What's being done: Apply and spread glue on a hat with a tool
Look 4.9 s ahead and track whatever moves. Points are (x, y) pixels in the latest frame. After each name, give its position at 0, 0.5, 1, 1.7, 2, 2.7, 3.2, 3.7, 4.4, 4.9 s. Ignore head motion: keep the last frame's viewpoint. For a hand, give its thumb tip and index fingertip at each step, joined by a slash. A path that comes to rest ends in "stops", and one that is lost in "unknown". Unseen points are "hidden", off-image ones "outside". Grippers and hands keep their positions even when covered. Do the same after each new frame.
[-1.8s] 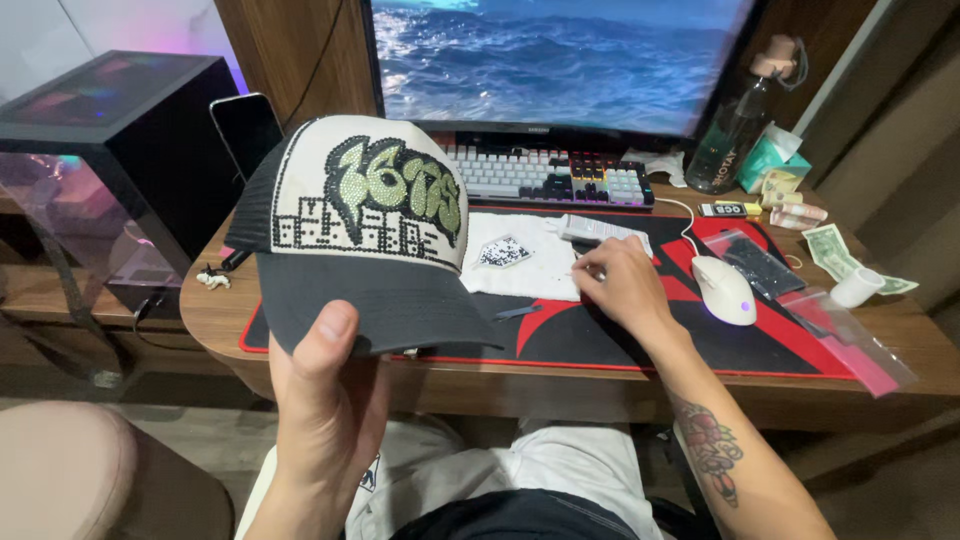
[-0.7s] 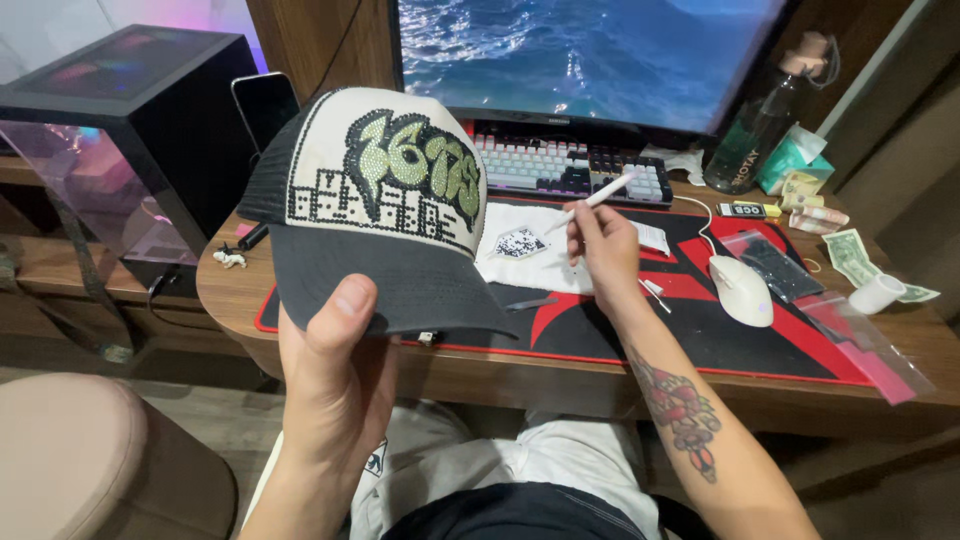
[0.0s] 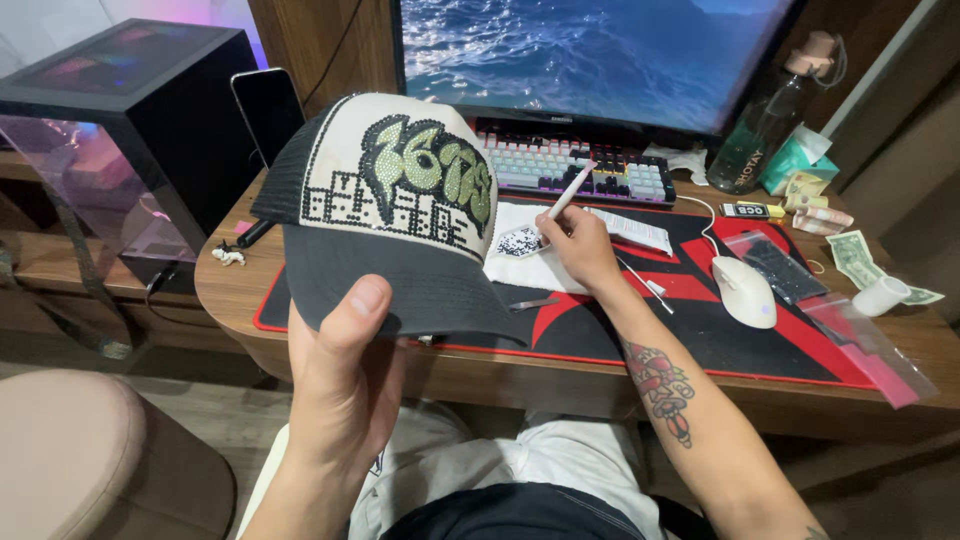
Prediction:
black and white rhinestone trucker cap: (390, 214) (394, 218) (403, 221) (426, 232) (487, 265) (507, 280) (508, 282) (510, 282) stops
white applicator pen with pink end: (567, 197) (560, 204) (559, 205) (655, 180) (777, 220) (745, 333) (741, 347) (741, 352) (739, 355) (774, 324)
left hand: (373, 287)/(361, 219) (378, 290)/(363, 212) (386, 292)/(370, 223) (457, 329)/(414, 253) (571, 429)/(491, 295) (626, 525)/(535, 298) (623, 520)/(530, 295) (624, 521)/(531, 297) (627, 521)/(535, 295) (629, 512)/(546, 296)
right hand: (533, 213)/(533, 224) (528, 220)/(528, 232) (526, 224)/(526, 233) (611, 189)/(602, 190) (704, 236)/(673, 239) (622, 340)/(608, 321) (615, 341)/(603, 323) (617, 345)/(603, 325) (611, 347)/(598, 328) (653, 327)/(631, 314)

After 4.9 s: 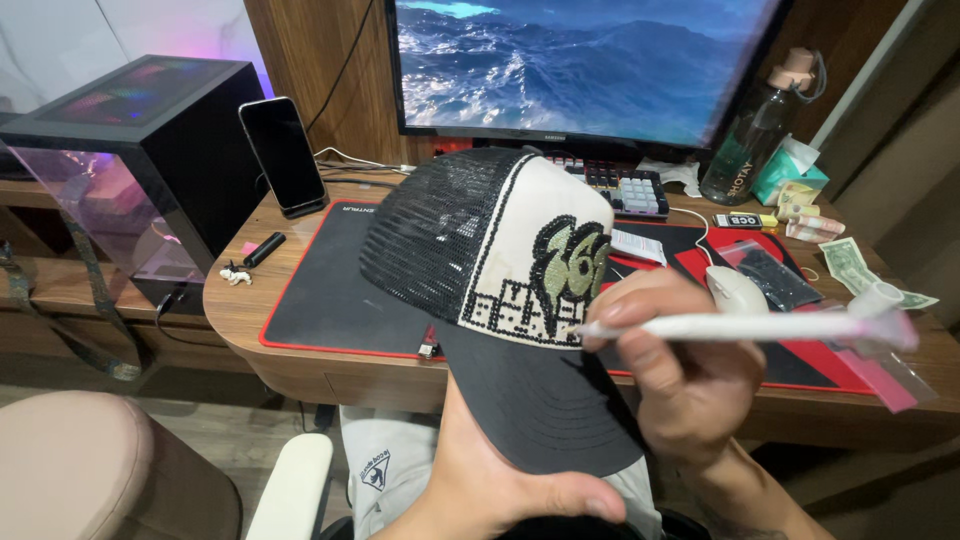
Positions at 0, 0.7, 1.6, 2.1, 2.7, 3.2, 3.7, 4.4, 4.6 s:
black and white rhinestone trucker cap: (499, 294) (389, 222) (377, 222) (384, 226) (408, 238) (491, 287) stops
white applicator pen with pink end: (742, 327) (589, 229) (555, 213) (554, 213) (596, 186) (696, 300) (691, 337) (689, 345) (690, 346)
left hand: (606, 508)/(530, 305) (373, 305)/(352, 250) (358, 308)/(341, 243) (360, 305)/(346, 240) (413, 313)/(387, 259) (564, 414)/(511, 311) (576, 439)/(520, 301) stops
right hand: (630, 333)/(611, 321) (550, 238)/(546, 241) (524, 225)/(528, 237) (524, 227)/(526, 240) (556, 193)/(549, 196) (593, 302)/(585, 296) (585, 335)/(575, 319) (579, 340)/(572, 324) (578, 342)/(571, 323)

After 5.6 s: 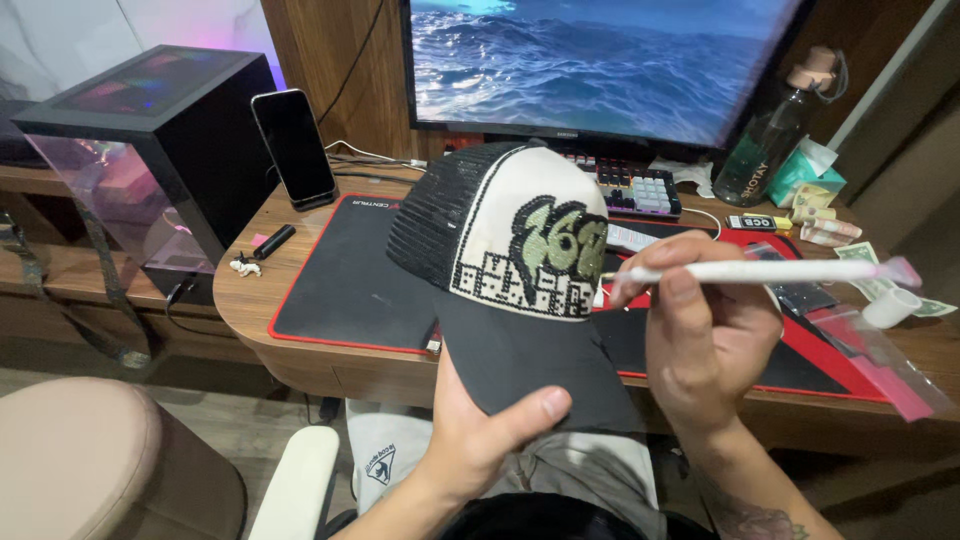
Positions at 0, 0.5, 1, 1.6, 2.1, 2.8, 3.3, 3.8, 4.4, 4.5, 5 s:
black and white rhinestone trucker cap: (510, 278) (492, 252) (497, 251) (396, 207) (353, 193) (355, 196) (358, 199) (373, 205) (382, 209) stops
white applicator pen with pink end: (758, 272) (691, 252) (682, 251) (596, 232) (566, 208) (544, 207) (540, 209) (570, 191) (542, 211) (540, 208) (547, 204)
left hand: (558, 399)/(510, 313) (525, 365)/(499, 304) (512, 353)/(497, 296) (442, 285)/(397, 234) (397, 279)/(352, 226) (402, 280)/(356, 233) (400, 280)/(357, 237) (415, 284)/(370, 240) stops
right hand: (672, 273)/(655, 266) (620, 261)/(605, 256) (608, 263)/(592, 254) (557, 238)/(557, 238) (531, 228)/(531, 227) (516, 224)/(515, 222) (512, 229)/(514, 228) (528, 207)/(526, 207) (514, 228)/(515, 225) stops

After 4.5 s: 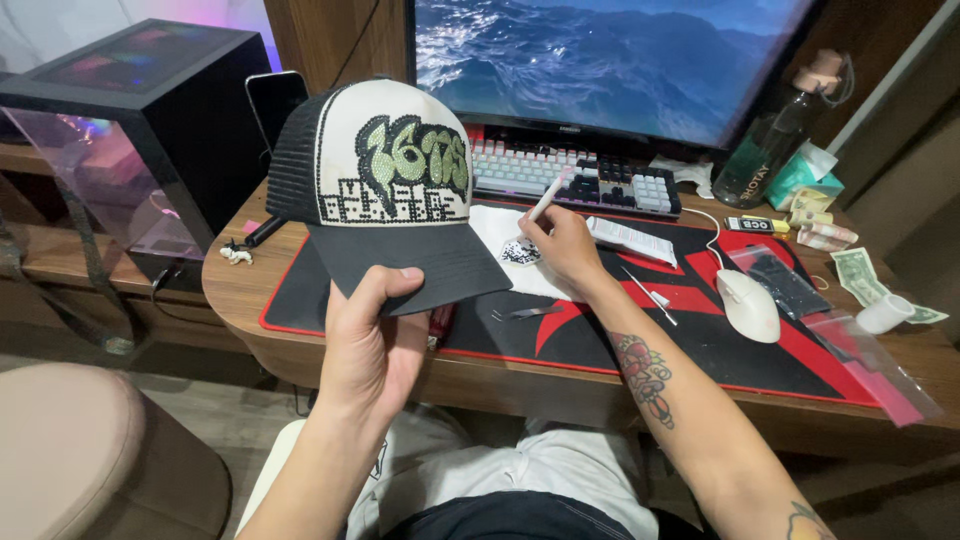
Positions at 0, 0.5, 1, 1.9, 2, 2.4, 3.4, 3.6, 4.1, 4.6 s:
black and white rhinestone trucker cap: (384, 195) (385, 196) (453, 231) (495, 256) (494, 256) (493, 256) (494, 255) (495, 255) (490, 243) (377, 184)
white applicator pen with pink end: (543, 201) (550, 197) (685, 204) (681, 325) (680, 325) (673, 329) (667, 330) (667, 330) (728, 247) (580, 201)
left hand: (425, 275)/(378, 229) (426, 272)/(379, 226) (480, 315)/(454, 274) (541, 378)/(505, 310) (539, 380)/(504, 311) (539, 380)/(507, 311) (540, 378)/(507, 311) (539, 377)/(505, 309) (508, 348)/(484, 290) (419, 268)/(367, 227)
right hand: (513, 222)/(517, 219) (517, 218)/(516, 213) (613, 221)/(602, 219) (578, 313)/(576, 297) (575, 314)/(573, 298) (571, 314)/(567, 298) (569, 315)/(565, 297) (568, 314)/(565, 295) (645, 241)/(639, 234) (539, 207)/(541, 205)

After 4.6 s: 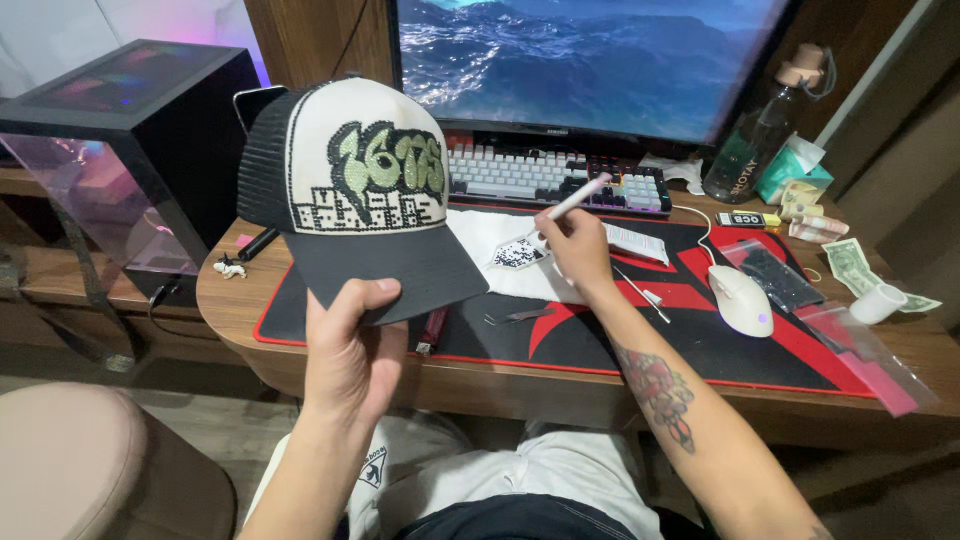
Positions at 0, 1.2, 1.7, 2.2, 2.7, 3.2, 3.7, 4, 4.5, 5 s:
black and white rhinestone trucker cap: (357, 198) (362, 203) (363, 204) (379, 211) (471, 256) stops
white applicator pen with pink end: (567, 204) (531, 210) (527, 211) (570, 189) (641, 281) (644, 323) (639, 331) stops
left hand: (402, 280)/(349, 241) (402, 286)/(354, 246) (404, 285)/(354, 248) (422, 290)/(373, 255) (496, 360)/(472, 302) (508, 370)/(480, 308) stops
right hand: (527, 212)/(529, 210) (499, 230)/(500, 231) (495, 234)/(496, 231) (522, 199)/(519, 195) (548, 279)/(546, 278) (548, 308)/(544, 294) stops

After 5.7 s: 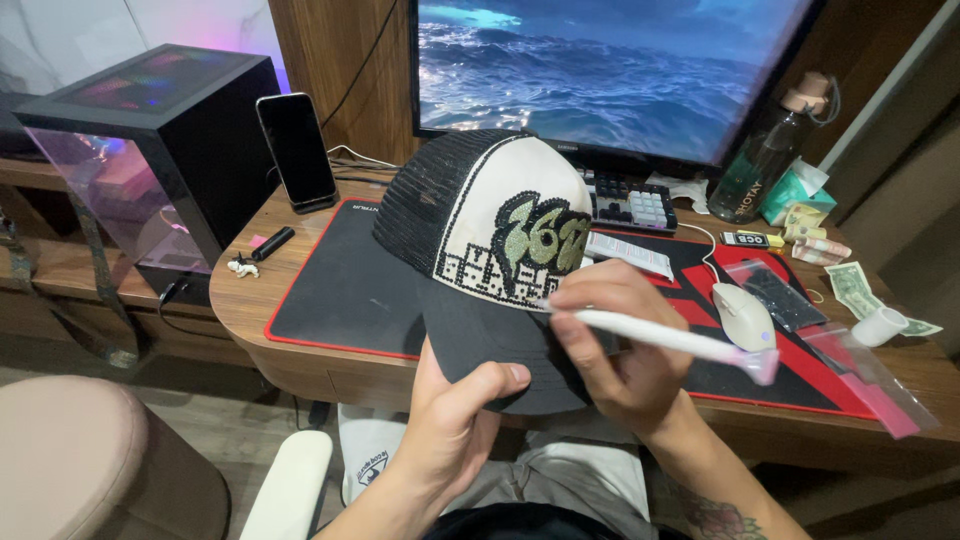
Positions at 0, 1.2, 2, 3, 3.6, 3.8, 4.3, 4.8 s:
black and white rhinestone trucker cap: (486, 262) (436, 219) (436, 225) (436, 229) (413, 231) (410, 231) (356, 202) (395, 219)
white applicator pen with pink end: (660, 334) (558, 325) (578, 315) (582, 317) (570, 327) (556, 334) (632, 308) (634, 307)
left hand: (519, 376)/(494, 316) (474, 310)/(443, 268) (372, 246)/(426, 211) (378, 251)/(432, 218) (542, 377)/(491, 271) (515, 350)/(471, 275) (470, 325)/(427, 262) (506, 342)/(451, 271)
right hand: (563, 316)/(556, 304) (539, 300)/(516, 289) (548, 285)/(543, 275) (556, 288)/(541, 278) (528, 306)/(533, 288) (511, 322)/(515, 290) (645, 295)/(606, 290) (593, 260)/(585, 229)

